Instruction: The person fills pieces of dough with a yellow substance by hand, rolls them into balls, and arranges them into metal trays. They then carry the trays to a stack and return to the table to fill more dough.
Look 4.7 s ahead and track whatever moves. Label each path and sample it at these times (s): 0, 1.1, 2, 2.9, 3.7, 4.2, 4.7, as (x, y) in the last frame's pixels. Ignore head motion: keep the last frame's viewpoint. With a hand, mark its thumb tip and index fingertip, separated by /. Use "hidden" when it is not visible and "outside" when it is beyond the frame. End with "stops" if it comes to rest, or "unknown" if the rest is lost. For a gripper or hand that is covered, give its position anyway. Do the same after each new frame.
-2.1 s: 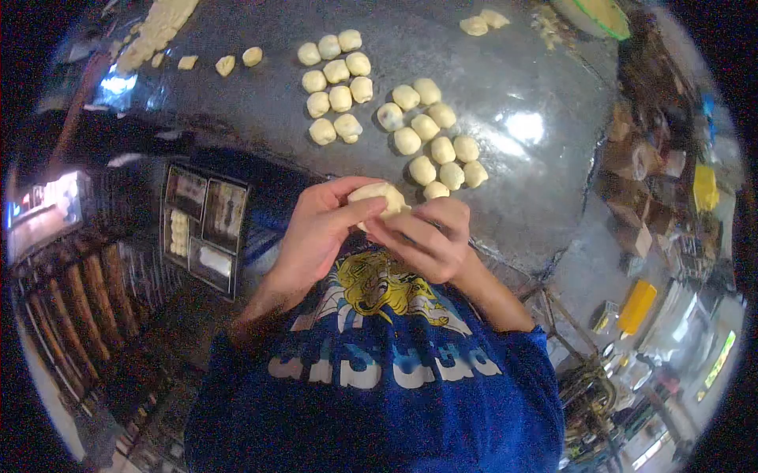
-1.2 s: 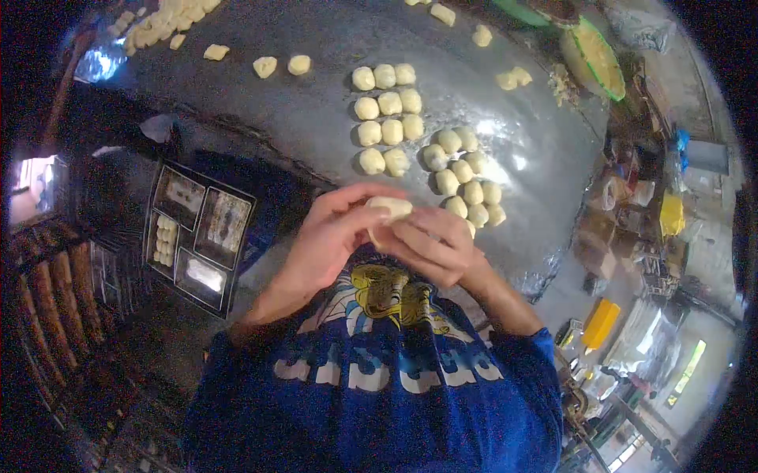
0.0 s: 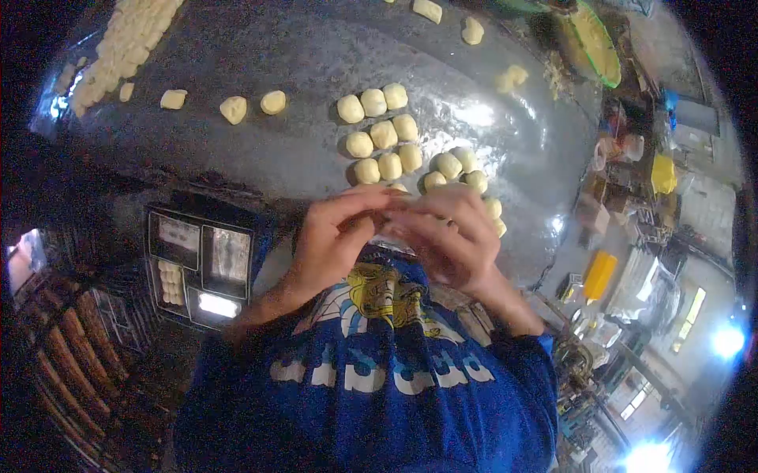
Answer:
single dough ball: (386, 220) (445, 255) (413, 191) (414, 193) (414, 193) (414, 193) hidden
batch of dough balls: (381, 142) (381, 142) (382, 143) (382, 148) (383, 149) (379, 148) (375, 158)
left hand: (377, 219)/(395, 199) (438, 275)/(432, 238) (386, 215)/(396, 189) (393, 183)/(397, 161) (386, 153)/(383, 132) (369, 120)/(373, 93) (355, 134)/(340, 99)
right hand: (413, 244)/(403, 225) (451, 262)/(465, 247) (413, 208)/(425, 202) (416, 166)/(423, 157) (405, 139)/(414, 121) (393, 107)/(399, 87) (353, 169)/(359, 122)

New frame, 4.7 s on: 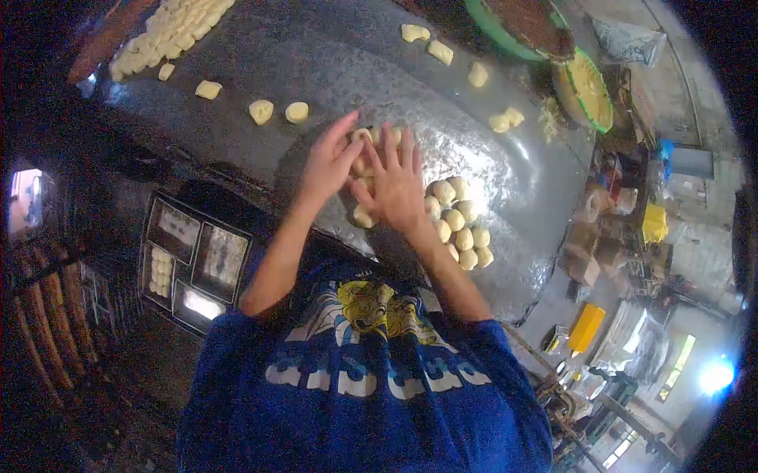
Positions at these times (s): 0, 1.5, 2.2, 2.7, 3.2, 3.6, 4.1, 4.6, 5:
batch of dough balls: (379, 175) (211, 263) (220, 265) stops
batch of dough balls: (457, 222) (457, 222) (457, 222) (462, 234) (463, 235) (464, 236) (461, 234) (477, 250) (473, 243)
left hand: (365, 149)/(357, 117) (178, 395)/(168, 389) (352, 322)/(347, 306) (471, 287)/(469, 271) (463, 262)/(456, 251) (461, 240)/(467, 221) (446, 215)/(450, 193) (466, 272)/(462, 254) (464, 273)/(463, 258)
right hand: (358, 180)/(370, 138) (201, 265)/(205, 246) (495, 252)/(504, 235) (495, 252)/(495, 241) (484, 231)/(483, 214) (485, 237)/(484, 219) (466, 212)/(463, 194) (498, 239)/(502, 223) (488, 264)/(497, 253)

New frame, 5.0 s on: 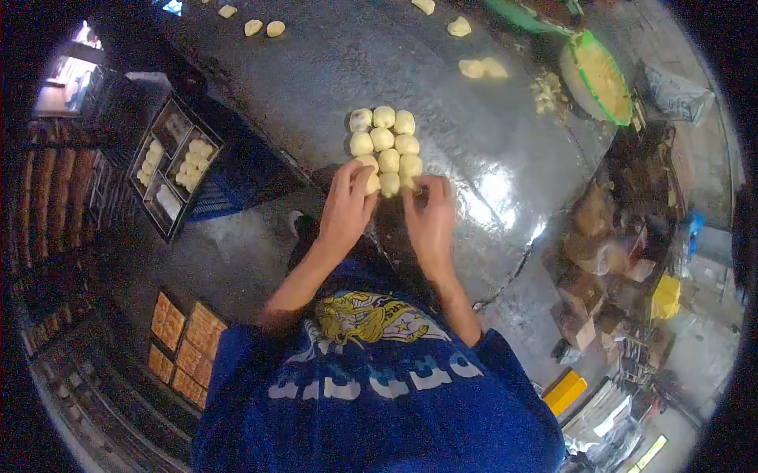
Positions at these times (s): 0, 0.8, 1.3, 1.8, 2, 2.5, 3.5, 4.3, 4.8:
batch of dough balls: (193, 164) (193, 164) (193, 164) (193, 164) (193, 164) (193, 164) (186, 170) (153, 184) (152, 204)
batch of dough balls: (386, 151) (377, 151) (394, 154) (323, 167) (210, 208) (131, 226) (144, 207) (128, 236) (146, 257)
metal tray with four pans: (174, 168) (174, 168) (174, 168) (174, 168) (174, 168) (174, 168) (166, 173) (136, 199) (142, 233)
left hand: (376, 197)/(372, 167) (359, 131)/(353, 110) (401, 133)/(386, 110) (348, 165)/(294, 118) (226, 202)/(187, 188) (213, 364)/(210, 368) (146, 221)/(146, 223) (146, 249)/(148, 250) (183, 283)/(186, 288)
right hand: (408, 191)/(422, 181) (367, 157)/(383, 116) (396, 145)/(399, 116) (344, 170)/(328, 155) (256, 184)/(244, 179) (144, 216)/(137, 206) (196, 116)/(203, 114) (162, 119)/(166, 118) (134, 176)/(136, 173)

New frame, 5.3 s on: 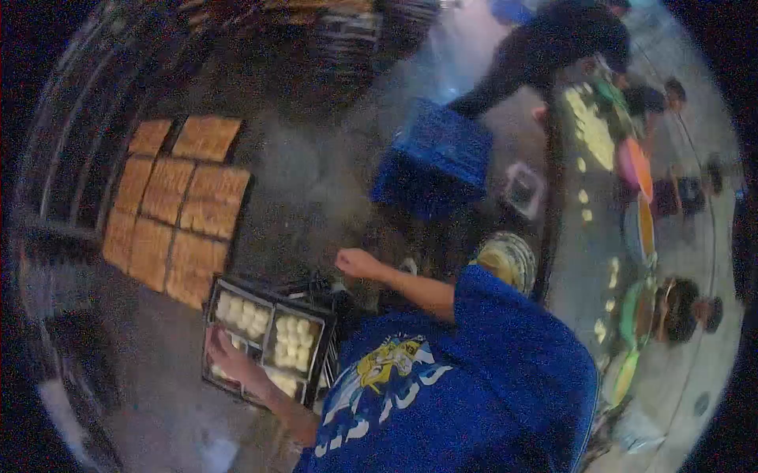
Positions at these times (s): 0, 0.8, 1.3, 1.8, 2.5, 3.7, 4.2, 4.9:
metal tray with four pans: (349, 30) (349, 30) (349, 30) (349, 30) (349, 30) (320, 37) (360, 78) (405, 192)
left hand: (226, 339)/(218, 333) (553, 230)/(554, 200) (280, 156)/(283, 161) (227, 171)/(229, 180) (254, 59)/(250, 67) (260, 48)/(261, 50) (327, 48)/(328, 55) (426, 147)/(421, 146)
right hand: (336, 266)/(339, 262) (471, 253)/(466, 252) (390, 196)/(386, 200) (324, 128)/(324, 133) (344, 56)/(347, 61) (347, 51)/(353, 55) (369, 122)/(371, 133) (381, 246)/(373, 252)

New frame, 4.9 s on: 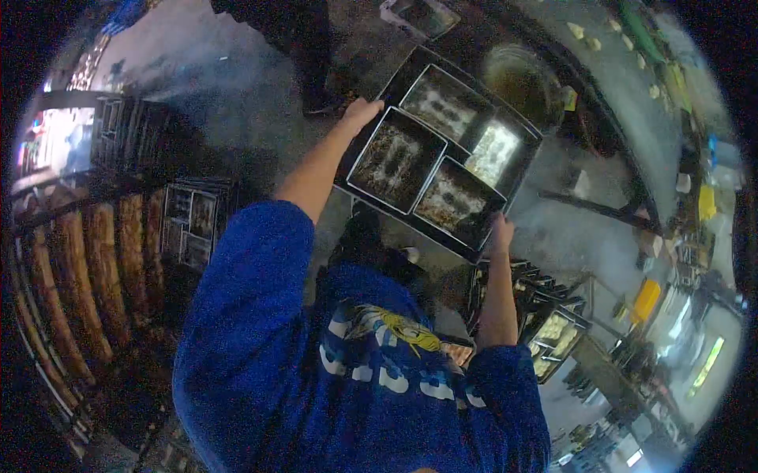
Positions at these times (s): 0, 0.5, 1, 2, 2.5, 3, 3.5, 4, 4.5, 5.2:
metal tray with four pans: (438, 154) (544, 280) stops
piece of dough: hidden hidden (683, 157) (667, 114) (664, 210) stops
piece of dough: hidden hidden (663, 111) (663, 111) (674, 128) (677, 199) (672, 178) stops
piece of dough: hidden hidden (641, 79) (641, 79) (641, 79) (654, 98) (679, 211) (689, 233) (680, 80) (676, 135)
left hand: (382, 103)/(365, 105) (509, 107)/(477, 88) (603, 161)/(594, 152) (649, 144)/(646, 138) (674, 112)/(678, 105) (673, 115)/(673, 110) (696, 215)/(694, 211) (706, 238)/(707, 231) (690, 193)/(687, 180) (682, 175)/(678, 167)
right hand: (497, 209)/(496, 217) (542, 406)/(538, 387) (601, 322)/(603, 305) (658, 113)/(663, 113) (672, 133)/(674, 127) (691, 202)/(687, 199) (696, 224)/(700, 217) (706, 235)/(704, 234) (699, 101)/(692, 94) (697, 138)/(690, 132)

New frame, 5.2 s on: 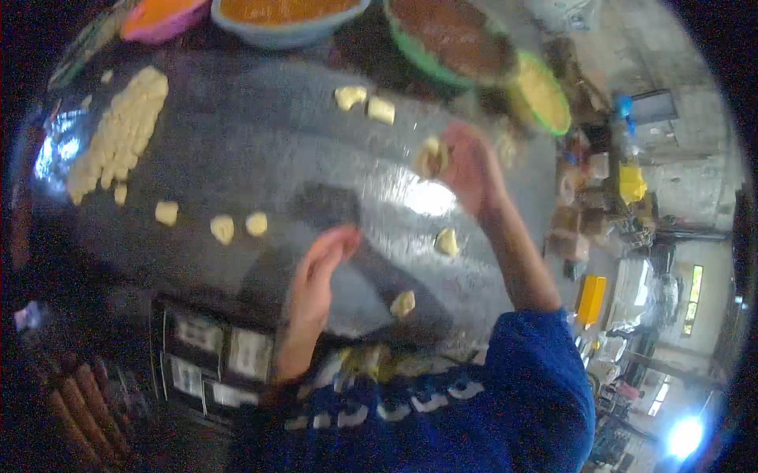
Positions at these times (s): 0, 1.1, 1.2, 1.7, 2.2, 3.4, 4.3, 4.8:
piece of dough: (447, 242) (447, 242) (447, 242) (447, 242) (447, 242) (447, 242) (467, 295) (495, 192)
piece of dough: (431, 157) (429, 328) (427, 332) (445, 345) (441, 339) (431, 318) (413, 225) (413, 225)
left hand: (338, 248)/(345, 229) (462, 352)/(462, 333) (447, 348)/(449, 331) (473, 365)/(478, 347) (467, 352)/(467, 340) (462, 343)/(460, 317) (491, 316)/(493, 297) (483, 298)/(468, 258)
right hand: (448, 139)/(431, 135) (471, 349)/(477, 340) (467, 349)/(475, 341) (483, 373)/(492, 364) (480, 359)/(485, 351) (474, 340)/(483, 321) (477, 302)/(471, 297) (566, 214)/(535, 199)

